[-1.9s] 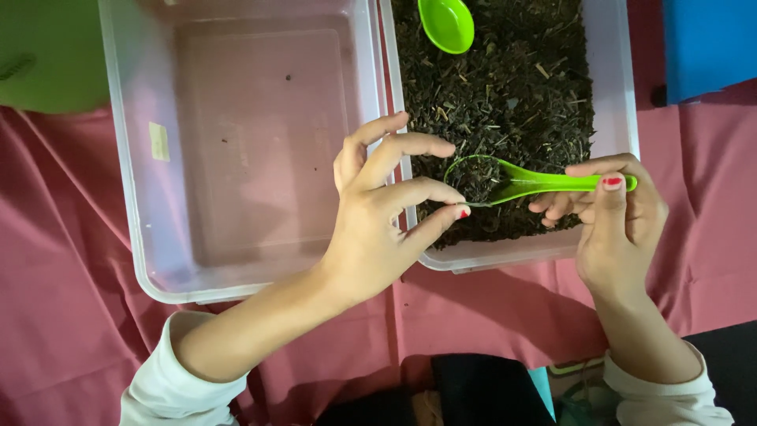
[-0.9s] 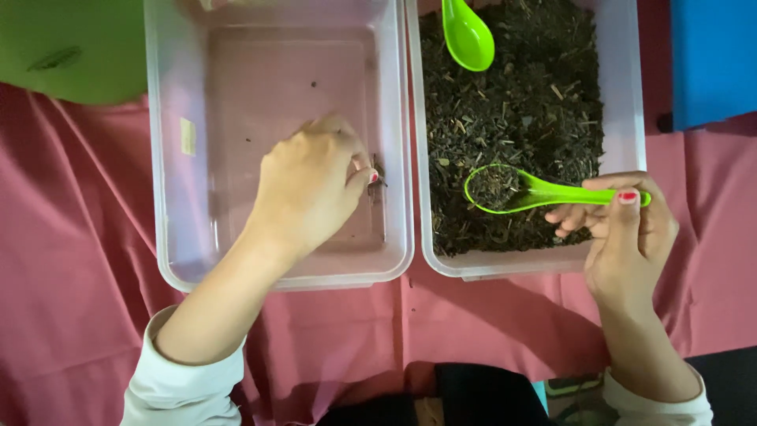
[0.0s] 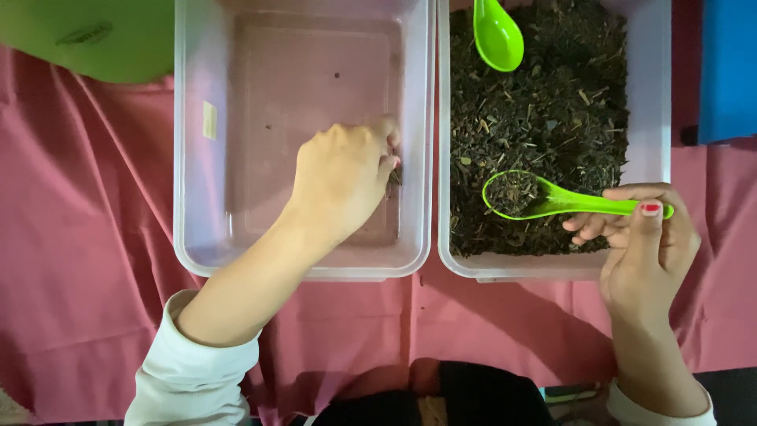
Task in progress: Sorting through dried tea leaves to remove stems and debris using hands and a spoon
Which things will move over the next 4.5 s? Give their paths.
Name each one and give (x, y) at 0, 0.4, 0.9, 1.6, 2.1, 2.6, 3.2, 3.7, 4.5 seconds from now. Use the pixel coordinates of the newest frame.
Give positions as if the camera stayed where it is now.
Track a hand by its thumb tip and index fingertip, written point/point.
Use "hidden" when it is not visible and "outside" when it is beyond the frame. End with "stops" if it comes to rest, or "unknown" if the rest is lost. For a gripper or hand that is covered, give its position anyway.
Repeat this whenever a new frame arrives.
thin dried tea stem: hidden hidden hidden hidden (494, 205) (372, 165) (388, 171) hidden hidden
left hand: (390, 159)/(389, 156) (397, 140)/(405, 111) (496, 238)/(473, 222) (494, 206)/(479, 214) (482, 206)/(462, 216) (350, 166)/(343, 164) (372, 176)/(359, 186) (447, 178)/(448, 156) (466, 203)/(479, 191)
right hand: (648, 200)/(606, 200) (647, 202)/(605, 200) (655, 204)/(609, 202) (648, 206)/(608, 208) (645, 211)/(609, 211) (647, 206)/(604, 205) (649, 208)/(608, 206) (652, 209)/(619, 207) (642, 215)/(607, 209)

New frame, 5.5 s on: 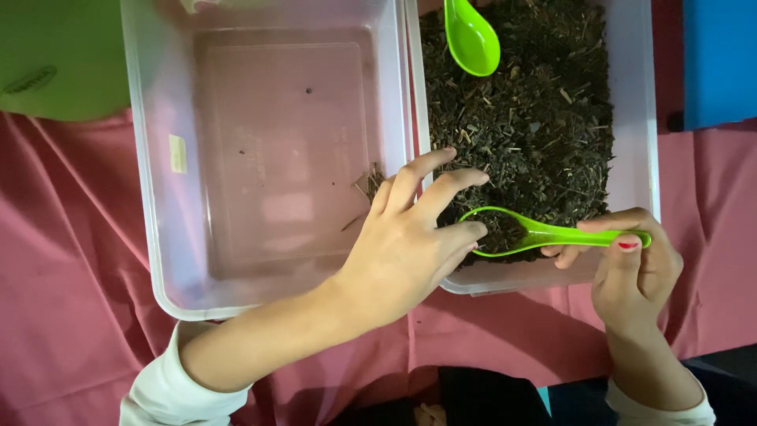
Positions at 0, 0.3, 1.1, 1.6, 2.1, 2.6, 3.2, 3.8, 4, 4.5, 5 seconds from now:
green plastic soup spoon: (545, 234) (543, 234) (578, 194) (542, 136) (558, 156) (601, 123) (635, 83) (617, 102) (606, 115) (592, 145) (605, 135)
thin dried tea stem: hidden hidden (476, 189) (381, 157) (380, 175) hidden hidden hidden hidden hidden hidden
left hand: (470, 232)/(473, 242) (464, 231)/(463, 248) (459, 188)/(464, 193) (358, 159)/(363, 163) (360, 164)/(370, 177) (475, 177)/(506, 170) (517, 193)/(543, 176) (489, 200)/(517, 209) (490, 203)/(521, 212) (496, 209)/(526, 215) (497, 210)/(524, 213)
right hand: (627, 238)/(585, 229) (624, 238)/(581, 227) (676, 197)/(631, 181) (639, 120)/(588, 128) (660, 154)/(606, 150) (687, 139)/(648, 127) (640, 142)/(612, 131) (627, 139)/(619, 120) (629, 143)/(604, 130) (643, 126)/(595, 144) (686, 135)/(623, 137)

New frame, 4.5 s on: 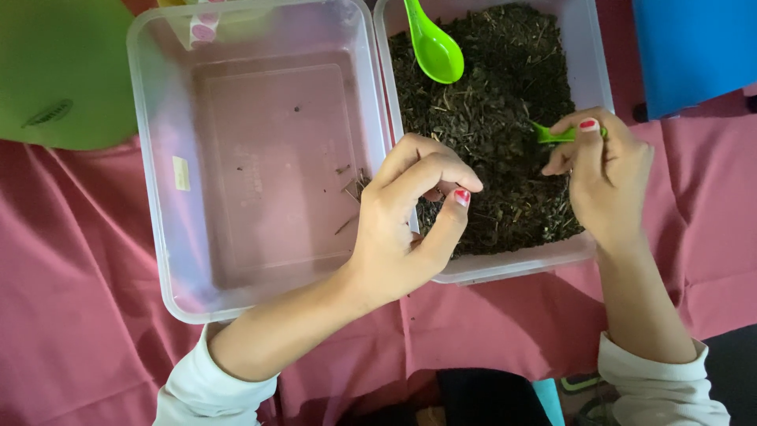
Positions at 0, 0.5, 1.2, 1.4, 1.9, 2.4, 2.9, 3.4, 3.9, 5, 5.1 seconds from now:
green plastic soup spoon: (551, 135) (558, 123) (529, 159) (540, 161) (542, 173) (551, 125) (607, 54) (581, 55) (587, 74) (557, 21) (552, 33)
left hand: (454, 190)/(476, 191) (455, 191)/(476, 190) (445, 187)/(470, 191) (443, 183)/(465, 187) (440, 186)/(463, 190) (437, 185)/(459, 189) (440, 186)/(463, 190) (442, 186)/(466, 190) (440, 184)/(465, 187) (438, 180)/(459, 185) (435, 181)/(459, 185)
right hand: (592, 113)/(555, 134) (622, 115)/(577, 125) (561, 238)/(544, 201) (596, 222)/(566, 189) (607, 221)/(573, 192) (576, 143)/(569, 145) (629, 99)/(621, 73) (598, 103)/(588, 71) (627, 86)/(603, 85) (581, 30)/(565, 17) (579, 24)/(564, 24)

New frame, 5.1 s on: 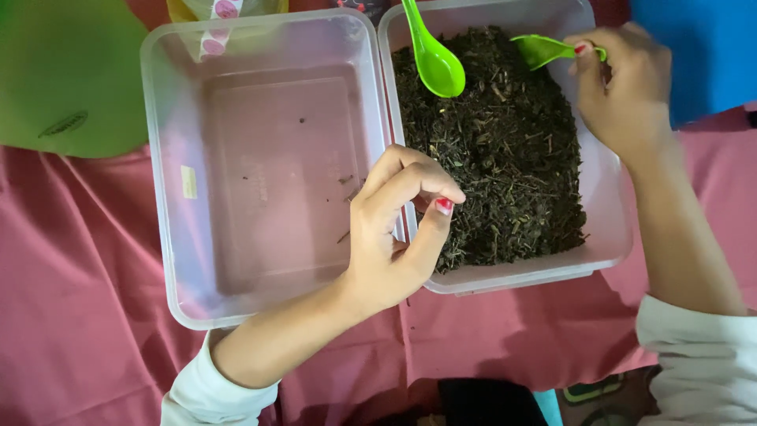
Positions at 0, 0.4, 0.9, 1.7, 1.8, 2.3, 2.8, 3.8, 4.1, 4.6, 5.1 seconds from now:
green plastic soup spoon: (554, 50) (570, 114) (576, 138) (579, 140) (582, 129) (590, 121) (582, 127) (548, 191) (553, 114) (596, 50) (514, 190)
left hand: (437, 197)/(460, 202) (441, 201)/(463, 206) (450, 202)/(466, 192) (450, 201)/(467, 193) (448, 200)/(465, 191) (448, 201)/(466, 193) (449, 200)/(466, 194) (430, 189)/(450, 185) stops
right hand: (580, 43)/(565, 42) (613, 88)/(575, 104) (646, 106)/(600, 130) (653, 115)/(605, 133) (660, 115)/(613, 124) (668, 113)/(621, 120) (658, 138)/(621, 129) (600, 187)/(573, 184) (589, 88)/(573, 107) (652, 19)/(642, 31) (524, 171)/(523, 169)

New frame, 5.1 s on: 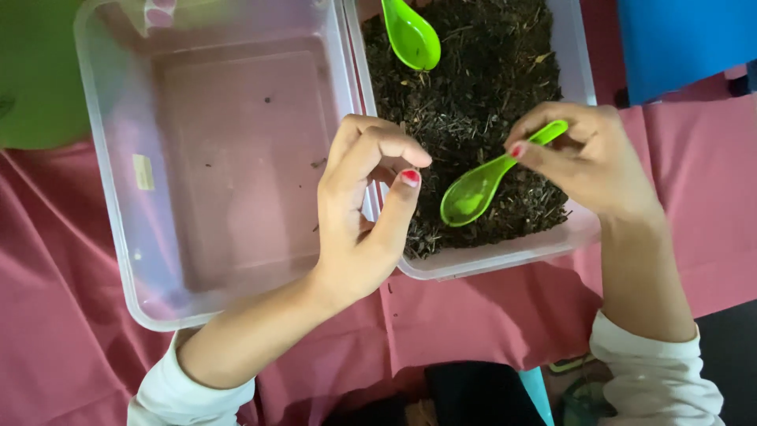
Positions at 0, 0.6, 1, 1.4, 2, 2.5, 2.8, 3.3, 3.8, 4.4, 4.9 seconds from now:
green plastic soup spoon: (497, 169) (501, 148) (520, 174) (446, 213) (457, 215) (475, 197) (489, 185) (531, 155) (522, 160) (514, 162) (523, 160)
left hand: (407, 169)/(424, 166) (415, 168)/(428, 167) (416, 166)/(431, 165) (410, 168)/(425, 164) (420, 181)/(438, 174) (422, 186)/(443, 175) (412, 181)/(443, 170) (413, 177)/(440, 164) (417, 179)/(440, 164) (418, 176)/(438, 166) (451, 202)/(428, 186)
right hand: (507, 149)/(506, 147) (536, 119)/(522, 139) (532, 231)/(530, 210) (461, 302)/(461, 253) (492, 233)/(469, 229) (510, 163)/(484, 186) (542, 140)/(508, 168) (611, 118)/(557, 142) (601, 121)/(548, 145) (597, 123)/(540, 152) (606, 121)/(547, 151)

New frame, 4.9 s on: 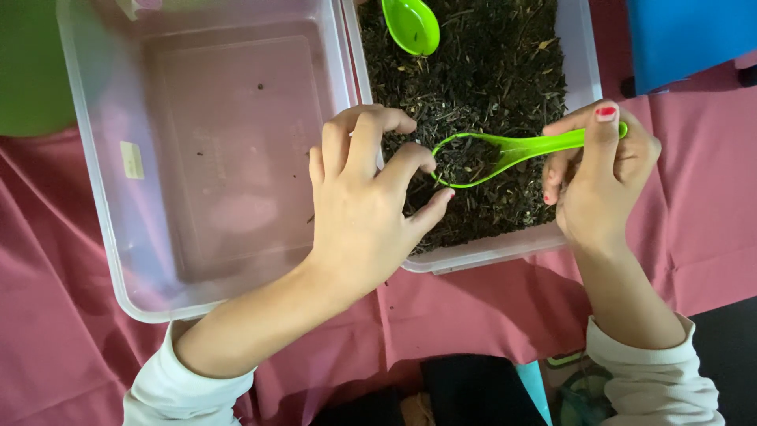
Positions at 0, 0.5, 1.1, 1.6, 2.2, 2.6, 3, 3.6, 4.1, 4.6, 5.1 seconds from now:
green plastic soup spoon: (520, 148) (519, 146) (532, 147) (530, 146) (521, 164) stops
thin dried tea stem: hidden (439, 180) (387, 166) hidden hidden hidden hidden hidden hidden hidden hidden
thin dried tea stem: hidden hidden hidden hidden hidden hidden hidden hidden hidden (453, 191) (408, 172)
left hand: (445, 191)/(420, 174) (438, 180)/(416, 195) (370, 179)/(358, 179) (360, 174)/(317, 153) (442, 213)/(457, 162) (445, 205)/(463, 182) (405, 187)/(454, 178) (439, 188)/(432, 194) (436, 182)/(428, 204) (439, 188)/(431, 193) (387, 174)/(382, 183)
right hand: (608, 105)/(546, 138) (609, 104)/(549, 136) (619, 109)/(564, 134) (616, 109)/(562, 135) (599, 121)/(542, 147) (597, 117)/(539, 149) (599, 116)/(541, 147) (598, 117)/(537, 148) (592, 118)/(536, 149) (592, 121)/(536, 148) (596, 119)/(544, 146)

